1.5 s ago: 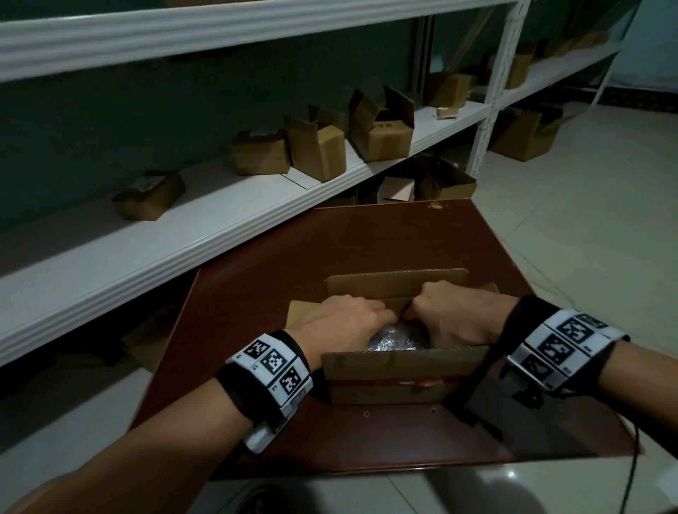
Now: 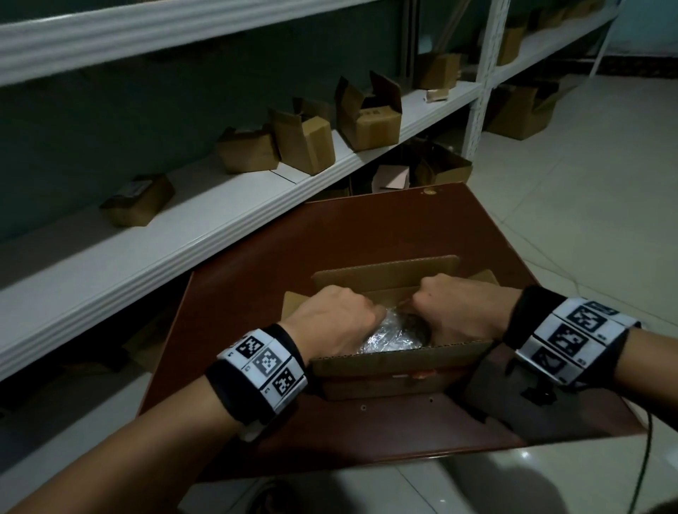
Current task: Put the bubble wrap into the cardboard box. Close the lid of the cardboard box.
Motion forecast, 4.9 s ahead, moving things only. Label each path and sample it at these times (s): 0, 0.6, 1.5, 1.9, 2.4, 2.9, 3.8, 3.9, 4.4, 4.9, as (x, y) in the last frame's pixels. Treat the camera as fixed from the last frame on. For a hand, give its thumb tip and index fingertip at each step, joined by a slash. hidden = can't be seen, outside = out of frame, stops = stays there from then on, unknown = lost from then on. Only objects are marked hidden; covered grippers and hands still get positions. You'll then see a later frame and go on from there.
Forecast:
cardboard box with red tape: (392, 334) (392, 334) (394, 331) (396, 331) (396, 330) (372, 320) stops
clear bubble wrap: (393, 334) (389, 328) (340, 302) stops
left hand: (363, 324)/(366, 321) (363, 340)/(359, 321) (305, 304)/(339, 255) (347, 308)/(355, 256) (356, 323)/(353, 280) (321, 300)/(310, 277) (318, 300)/(316, 276) (318, 299)/(318, 275) (319, 299)/(320, 276) (321, 300)/(340, 273)
right hand: (415, 329)/(433, 323) (412, 328)/(428, 324) (402, 292)/(392, 280) (410, 296)/(401, 284) (430, 276)/(414, 275) (410, 268)/(422, 280) (397, 247)/(400, 240) (396, 246)/(405, 247) (382, 271)/(384, 282) (379, 322)/(380, 304)

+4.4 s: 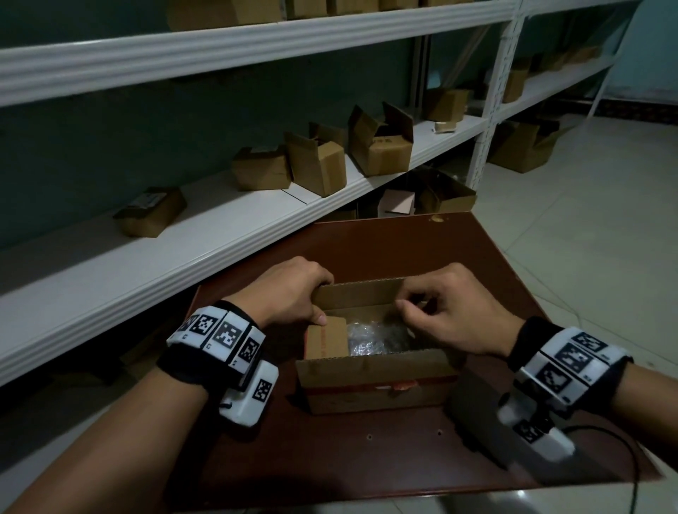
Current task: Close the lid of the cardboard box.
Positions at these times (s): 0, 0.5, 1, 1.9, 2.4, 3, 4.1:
cardboard box with red tape: (378, 350) (380, 349) (379, 352) (372, 358) (377, 359) (375, 361) (371, 361)
left hand: (328, 322)/(331, 298) (332, 323)/(351, 297) (366, 322)/(359, 297) (353, 353)/(356, 302) (357, 329)/(358, 306) (343, 330)/(335, 322) (347, 349)/(346, 317)
right hand: (397, 298)/(398, 309) (395, 352)/(393, 331) (397, 352)/(391, 327) (389, 358)/(369, 299) (392, 357)/(375, 291) (390, 341)/(378, 315) (387, 342)/(389, 339)

